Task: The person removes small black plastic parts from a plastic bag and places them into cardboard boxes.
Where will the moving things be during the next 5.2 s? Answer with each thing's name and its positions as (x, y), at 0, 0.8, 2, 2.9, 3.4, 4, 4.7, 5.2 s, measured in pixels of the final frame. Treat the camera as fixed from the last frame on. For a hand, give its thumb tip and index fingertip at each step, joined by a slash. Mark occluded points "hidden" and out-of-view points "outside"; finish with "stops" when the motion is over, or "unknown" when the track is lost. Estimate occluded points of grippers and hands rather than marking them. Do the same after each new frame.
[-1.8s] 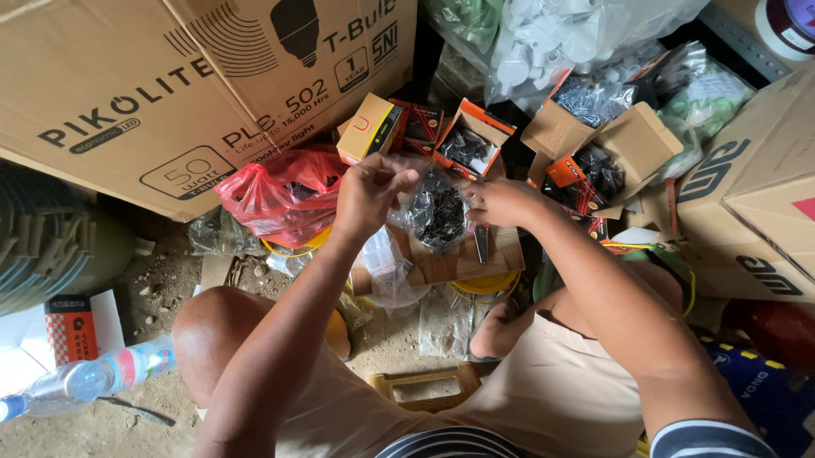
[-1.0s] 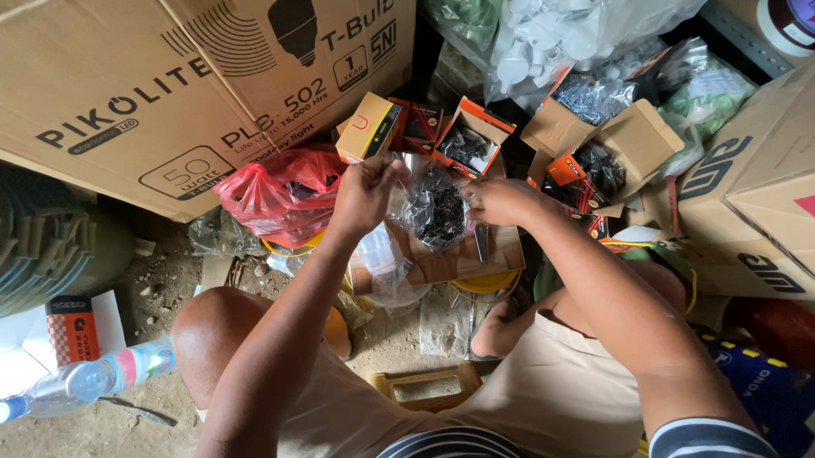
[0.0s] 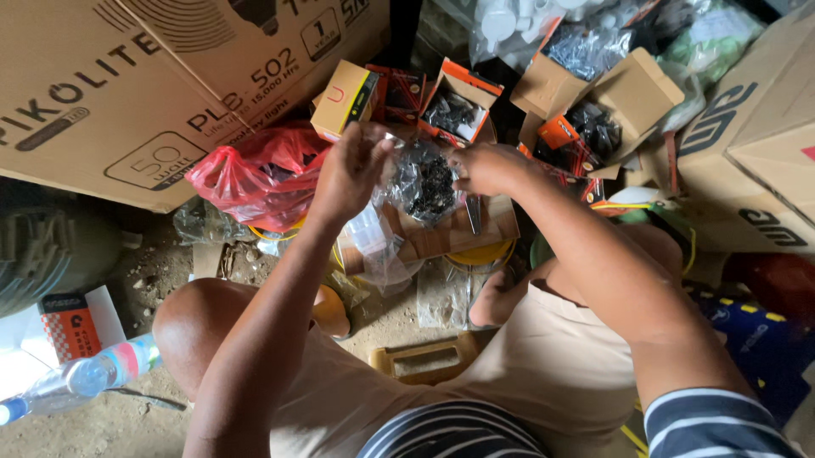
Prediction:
small clear plastic bag: (388, 153) (366, 155) (414, 173) (417, 169) (423, 172) (412, 155) (402, 155) (398, 150)
left hand: (395, 143)/(389, 138) (360, 143)/(366, 149) (405, 139)/(407, 154) (419, 168)/(416, 166) (419, 166)/(422, 157) (412, 148)/(411, 157) (410, 135)/(415, 145) (397, 139)/(412, 137)
right hand: (453, 188)/(455, 169) (437, 178)/(430, 152) (426, 144)/(432, 146) (420, 147)/(420, 148) (423, 133)/(440, 157) (423, 162)/(425, 165) (423, 152)/(426, 161) (405, 170)/(414, 175)

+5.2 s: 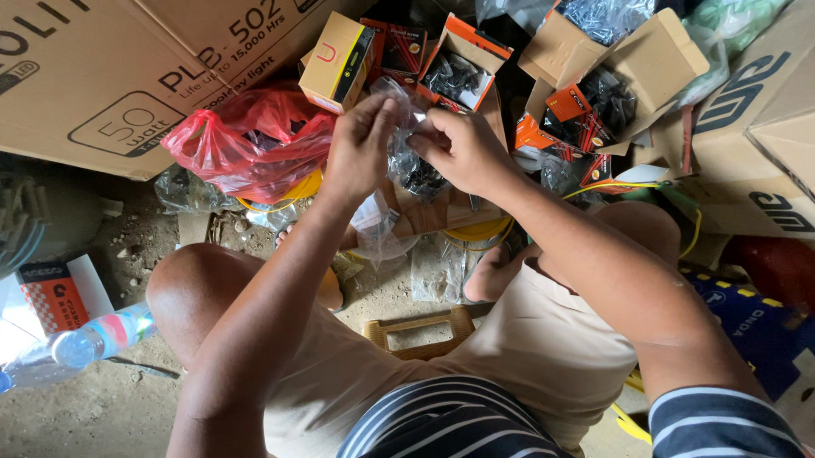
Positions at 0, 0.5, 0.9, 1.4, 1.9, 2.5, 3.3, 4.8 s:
small clear plastic bag: (401, 114) (402, 117) (405, 112) (393, 117) (397, 131) (392, 126) (391, 121) (407, 140)
left hand: (401, 102)/(418, 100) (393, 99)/(406, 100) (414, 119)/(390, 79) (395, 106)/(392, 101) (386, 128)/(394, 119) (398, 134)/(396, 115) (389, 125)/(386, 109) (407, 134)/(411, 114)
right hand: (408, 138)/(418, 144) (405, 141)/(422, 147) (409, 139)/(415, 135) (434, 101)/(433, 114) (425, 166)/(423, 146) (424, 163)/(417, 161) (429, 140)/(427, 135) (412, 110)/(408, 110)

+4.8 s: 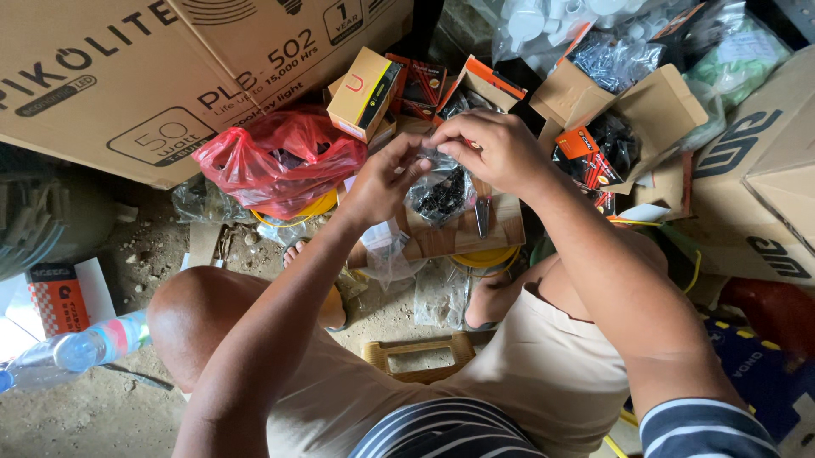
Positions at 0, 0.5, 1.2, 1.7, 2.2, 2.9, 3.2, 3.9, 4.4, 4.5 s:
small clear plastic bag: (430, 168) (427, 156) (413, 158) (416, 156) (416, 155) (427, 168) (426, 167) (417, 147) stops
left hand: (429, 163)/(434, 144) (416, 151)/(424, 140) (403, 150)/(407, 140) (402, 148)/(406, 137) (402, 147)/(406, 135) (427, 167)/(430, 150) (427, 161)/(432, 147) (398, 155)/(407, 124) (402, 155)/(409, 132) (402, 155)/(409, 132)
right hand: (439, 141)/(435, 141) (471, 106)/(465, 101) (441, 198)/(443, 193) (448, 187)/(448, 192) (443, 172)/(448, 179) (447, 142)/(448, 151) (434, 139)/(433, 146) (448, 186)/(448, 181) (448, 191)/(450, 198) (452, 190)/(456, 197)

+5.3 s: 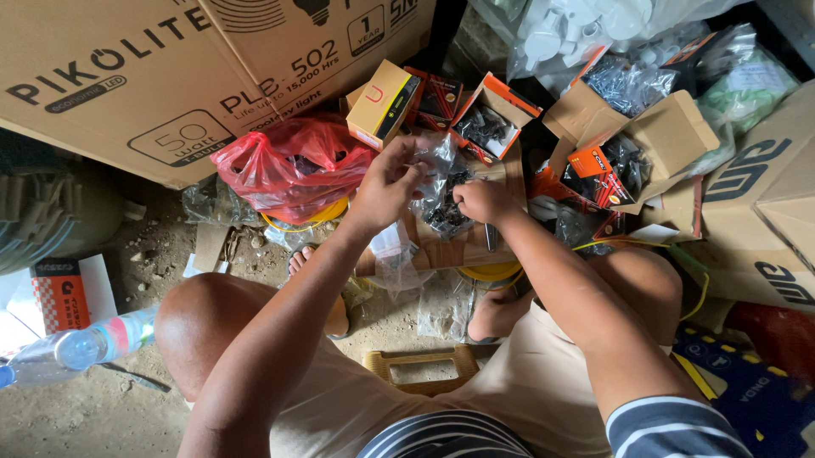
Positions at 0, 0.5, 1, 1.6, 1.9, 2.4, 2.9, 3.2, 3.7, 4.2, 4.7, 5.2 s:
small clear plastic bag: (434, 163) (437, 163) (434, 162) (440, 166) (438, 169) (438, 165) (435, 159) (432, 159) (430, 160) (432, 160) (443, 169) (446, 174)
left hand: (425, 166)/(430, 148) (424, 167)/(429, 149) (422, 166)/(428, 146) (430, 166)/(437, 148) (432, 165)/(439, 146) (431, 160)/(439, 144) (421, 157)/(426, 139) (421, 158)/(425, 141) (420, 158)/(424, 141) (417, 158)/(424, 141) (436, 170)/(443, 153) (441, 172)/(449, 155)
right hand: (459, 204)/(461, 203) (464, 210)/(463, 212) (451, 179)/(453, 171) (455, 148)/(453, 135) (455, 145)/(456, 138) (459, 134)/(457, 136) (453, 195)/(457, 196) (449, 225)/(452, 210) (446, 208)/(446, 204) (460, 176)/(457, 169) (485, 141)/(480, 132) (460, 153)/(458, 145)

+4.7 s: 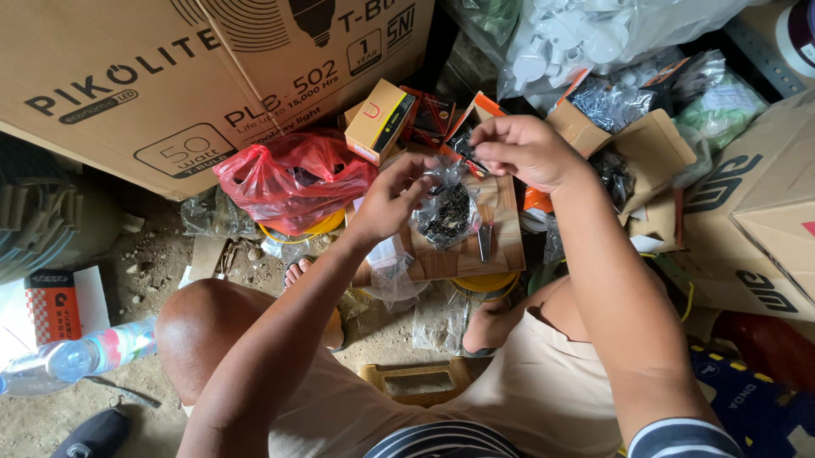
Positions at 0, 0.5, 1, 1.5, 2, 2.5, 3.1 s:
left hand: (433, 180)/(439, 164) (437, 182)/(445, 166) (434, 180)/(442, 163) (421, 171)/(430, 154) (420, 170)/(426, 153) (421, 170)/(429, 153) (427, 175)/(435, 159)
right hand: (479, 153)/(474, 144) (455, 164)/(453, 157) (466, 150)/(462, 144) (448, 201)/(449, 205) (445, 211)/(448, 216) (454, 146)/(450, 140) (446, 157)/(438, 157)

